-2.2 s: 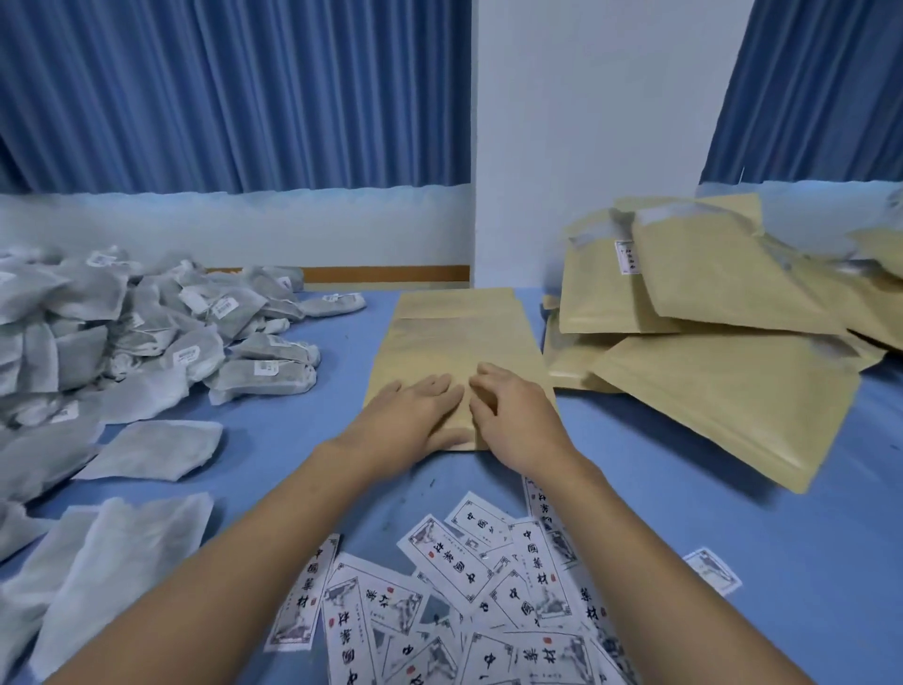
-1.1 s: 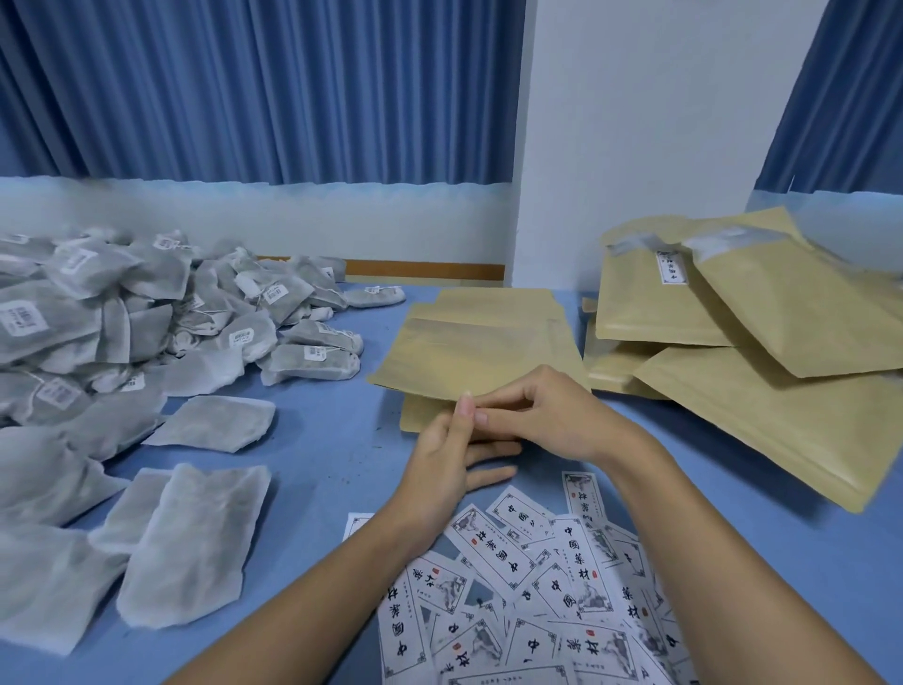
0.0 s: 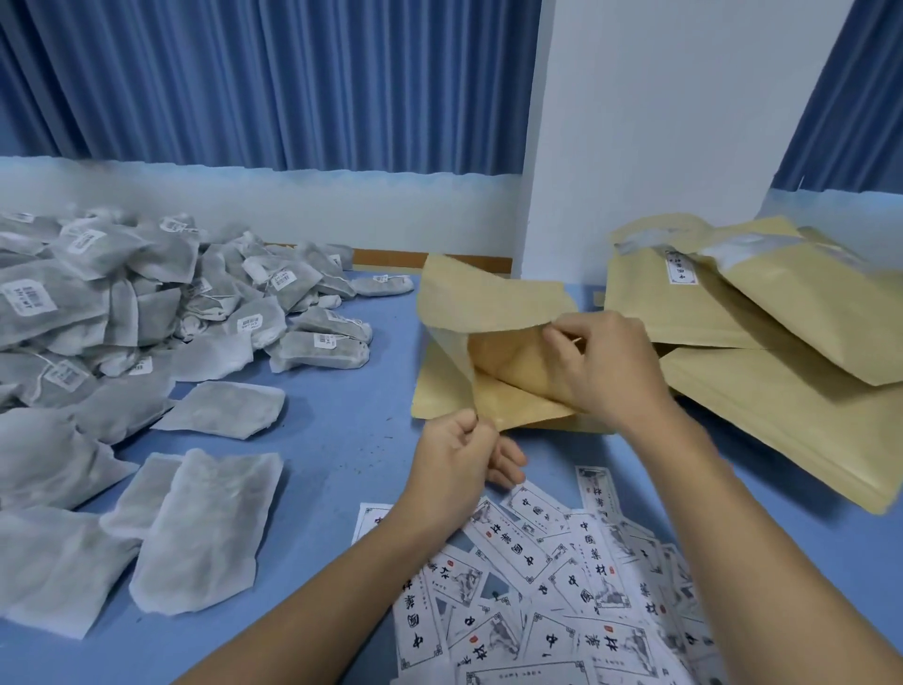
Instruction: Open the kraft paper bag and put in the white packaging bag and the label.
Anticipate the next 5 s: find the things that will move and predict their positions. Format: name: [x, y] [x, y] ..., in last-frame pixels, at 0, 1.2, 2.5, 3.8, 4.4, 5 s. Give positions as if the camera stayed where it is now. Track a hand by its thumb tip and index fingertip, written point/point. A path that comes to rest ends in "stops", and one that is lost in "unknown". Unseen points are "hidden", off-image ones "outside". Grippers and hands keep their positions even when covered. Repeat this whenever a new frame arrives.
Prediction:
kraft paper bag: [497, 346] [489, 335] [498, 336] [456, 332] [450, 319] [459, 335]
white sachet: [209, 530] [209, 530] [209, 530] [443, 404] [458, 342] [465, 370]
white sachet: [144, 494] [144, 494] [144, 494] [144, 494] [144, 494] [224, 465]
left hand: [484, 421]/[495, 448] [541, 360]/[546, 349] [509, 362]/[514, 342] [467, 402]/[444, 370] [453, 331]/[462, 334] [376, 420]/[363, 406]
right hand: [550, 332]/[547, 347] [565, 335]/[532, 306] [565, 371]/[540, 351] [508, 374]/[486, 362] [507, 357]/[489, 364] [531, 369]/[507, 366]

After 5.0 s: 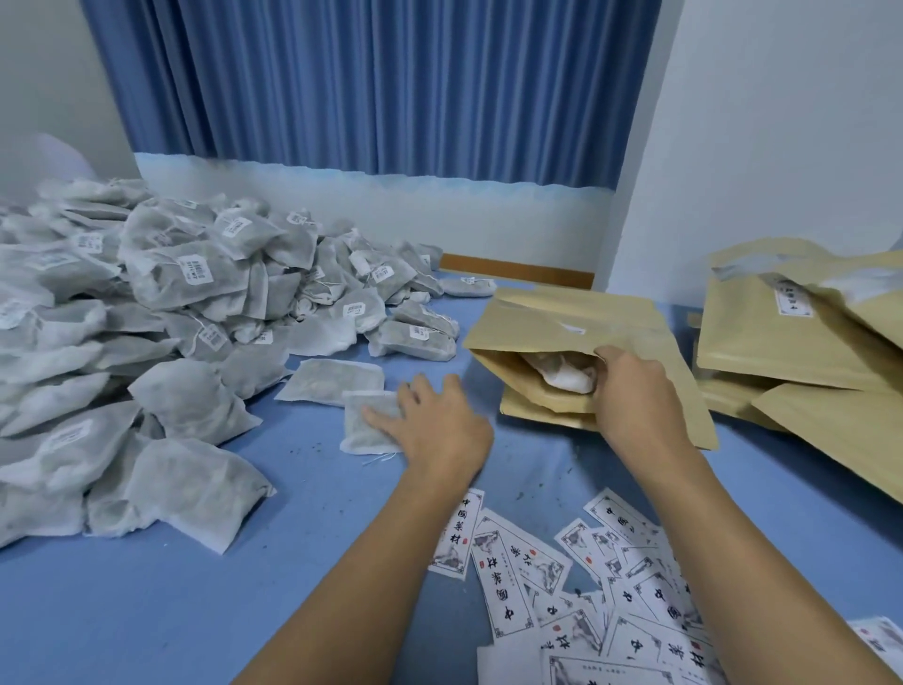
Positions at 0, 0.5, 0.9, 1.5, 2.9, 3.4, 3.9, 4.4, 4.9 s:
kraft paper bag: [553, 339] [557, 338] [558, 332] [565, 325] [560, 311] [551, 319] [550, 310] [559, 306] [556, 313]
white sachet: [372, 421] [385, 437] [612, 384] hidden hidden hidden hidden hidden hidden
white sachet with tag: [425, 318] [425, 318] [425, 318] [425, 318] [425, 318] [458, 339] [589, 349] hidden hidden
white sachet: [332, 381] [332, 381] [332, 381] [332, 381] [332, 381] [332, 381] [332, 381] [332, 381] [305, 390]
left hand: [465, 410]/[453, 396] [428, 413]/[437, 369] [563, 406]/[590, 380] [566, 339]/[569, 343] [565, 345]/[576, 336] [454, 340]/[447, 329] [546, 360]/[557, 346] [560, 333]/[567, 334] [383, 375]/[380, 334]
right hand: [625, 380]/[599, 374] [619, 372]/[598, 375] [618, 378]/[590, 373] [632, 343]/[609, 333] [624, 333]/[592, 302] [616, 341]/[585, 317] [602, 337]/[592, 329] [616, 349]/[596, 342] [616, 348]/[592, 325]

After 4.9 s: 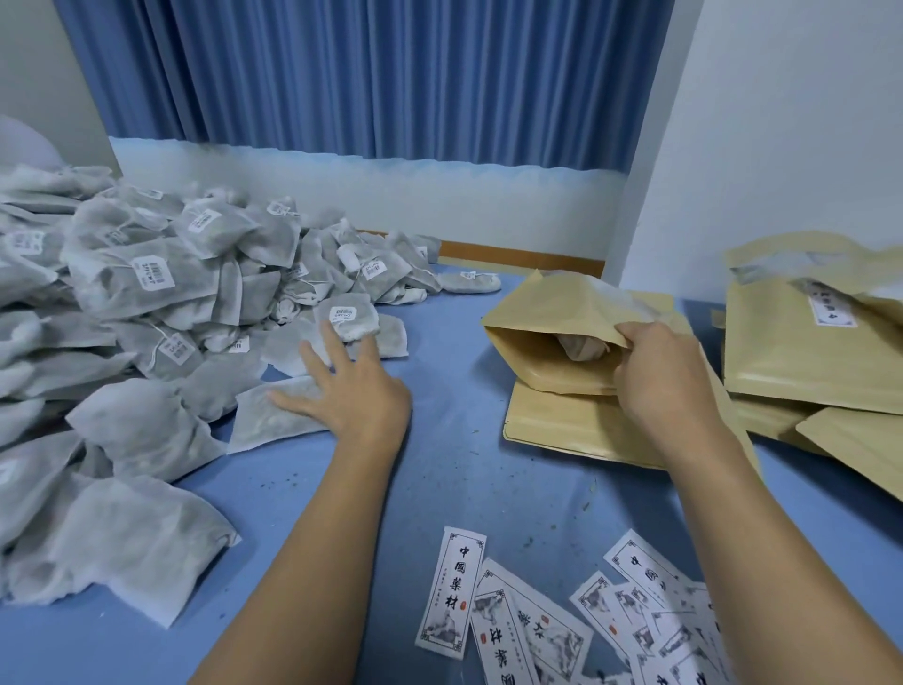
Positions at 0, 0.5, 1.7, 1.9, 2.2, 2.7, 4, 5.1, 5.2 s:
kraft paper bag: [571, 319] [567, 323] [565, 336] [574, 341] [606, 349] [579, 359] [616, 401] stops
white sachet: [282, 411] [484, 368] hidden hidden hidden hidden hidden hidden hidden
left hand: [374, 388]/[370, 341] [467, 379]/[478, 331] [595, 367]/[592, 343] [612, 380]/[609, 351] [638, 478]/[634, 466] [580, 382]/[576, 399] [518, 406]/[599, 466] [597, 425]/[610, 453] [613, 437]/[607, 463]
right hand: [642, 362]/[613, 334] [637, 369]/[601, 346] [672, 384]/[604, 324] [677, 404]/[610, 329] [722, 399]/[658, 324] [693, 411]/[613, 364] [731, 440]/[728, 463] [707, 416]/[714, 436] [677, 438]/[678, 449]

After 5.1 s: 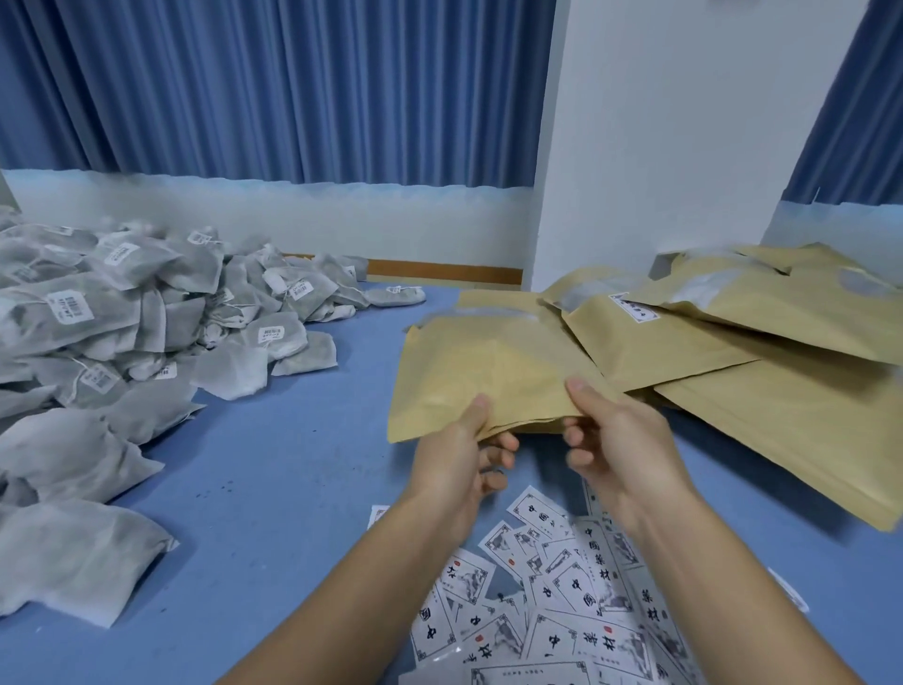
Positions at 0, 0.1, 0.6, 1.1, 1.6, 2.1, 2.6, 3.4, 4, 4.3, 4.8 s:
kraft paper bag: [494, 373] [492, 378] [484, 387] [509, 386] [528, 377] [533, 385] [518, 387] [551, 354] [655, 268] stops
left hand: [489, 400]/[500, 422] [502, 408]/[500, 431] [527, 426]/[521, 451] [511, 424]/[513, 452] [452, 419]/[457, 442] [500, 434]/[490, 447] [500, 436]/[490, 450] [484, 403]/[485, 373] [543, 461]/[534, 374] [527, 416]/[521, 409] [482, 394]/[462, 405]
right hand: [566, 382]/[572, 396] [546, 402]/[548, 410] [537, 421]/[532, 433] [559, 423]/[558, 433] [579, 414]/[580, 414] [533, 439]/[533, 436] [534, 431]/[532, 433] [588, 409]/[589, 378] [565, 358]/[544, 342] [519, 386]/[527, 413] [510, 401]/[514, 410]

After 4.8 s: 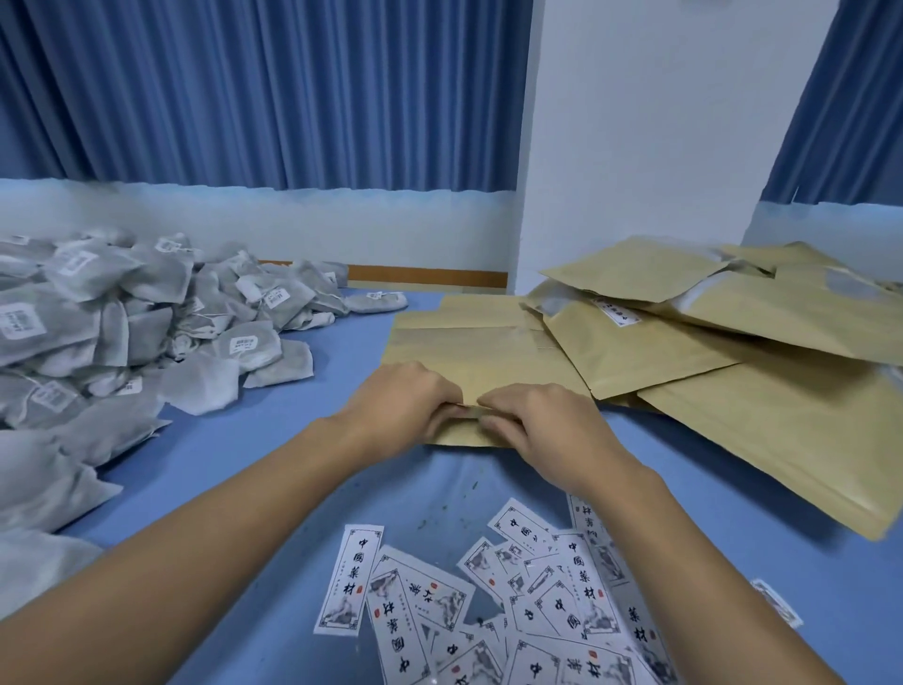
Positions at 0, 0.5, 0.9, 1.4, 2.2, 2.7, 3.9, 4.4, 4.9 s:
kraft paper bag: [480, 370] [449, 395] [446, 396] [445, 391] [433, 383] [411, 402] [466, 345] [463, 370] [464, 362]
left hand: [460, 403]/[440, 415] [434, 409]/[481, 431] [438, 411]/[488, 432] [444, 416]/[495, 455] [441, 411]/[456, 451] [453, 445]/[456, 488] [524, 379]/[523, 373] [543, 571]/[528, 503] [507, 538]/[469, 524]
right hand: [489, 410]/[494, 419] [451, 459]/[438, 443] [443, 475]/[438, 447] [453, 460]/[465, 473] [469, 401]/[471, 406] [471, 445]/[460, 449] [538, 346]/[508, 292] [537, 370]/[488, 328] [542, 367]/[495, 320]

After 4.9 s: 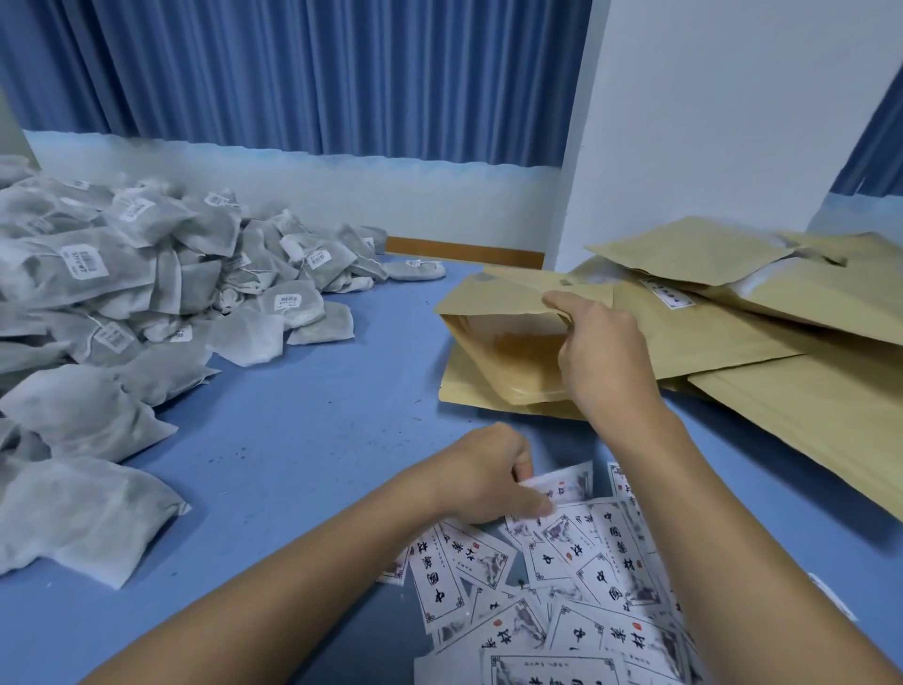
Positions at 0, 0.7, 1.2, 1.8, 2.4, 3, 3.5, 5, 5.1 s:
kraft paper bag: [514, 332] [509, 317] [517, 323] [480, 311] [476, 293] [475, 287] [460, 297] [467, 305] [469, 307]
white sachet: [247, 338] [247, 338] [247, 338] [234, 335] [382, 312] [376, 360] [376, 360] [376, 360] [431, 386]
white sachet with tag: [292, 302] [292, 302] [292, 302] [292, 302] [358, 276] [467, 317] hidden hidden hidden
small white sachet: [325, 325] [325, 325] [325, 325] [325, 325] [401, 304] hidden hidden hidden hidden
printed paper label: [559, 486] [526, 353] hidden hidden [462, 275] [454, 279] hidden hidden hidden
left hand: [549, 508]/[512, 491] [514, 361]/[521, 355] [537, 383]/[545, 389] [345, 341]/[307, 313] [391, 315]/[378, 322] [440, 341]/[448, 331] [478, 319]/[477, 325] [461, 347]/[474, 338] [442, 401]/[454, 365]
right hand: [596, 342]/[549, 291] [585, 336]/[544, 293] [575, 340]/[544, 300] [530, 338]/[500, 307] [509, 324]/[479, 289] [512, 312]/[478, 293] [508, 307]/[470, 285] [509, 326]/[478, 301] [514, 327]/[477, 312]

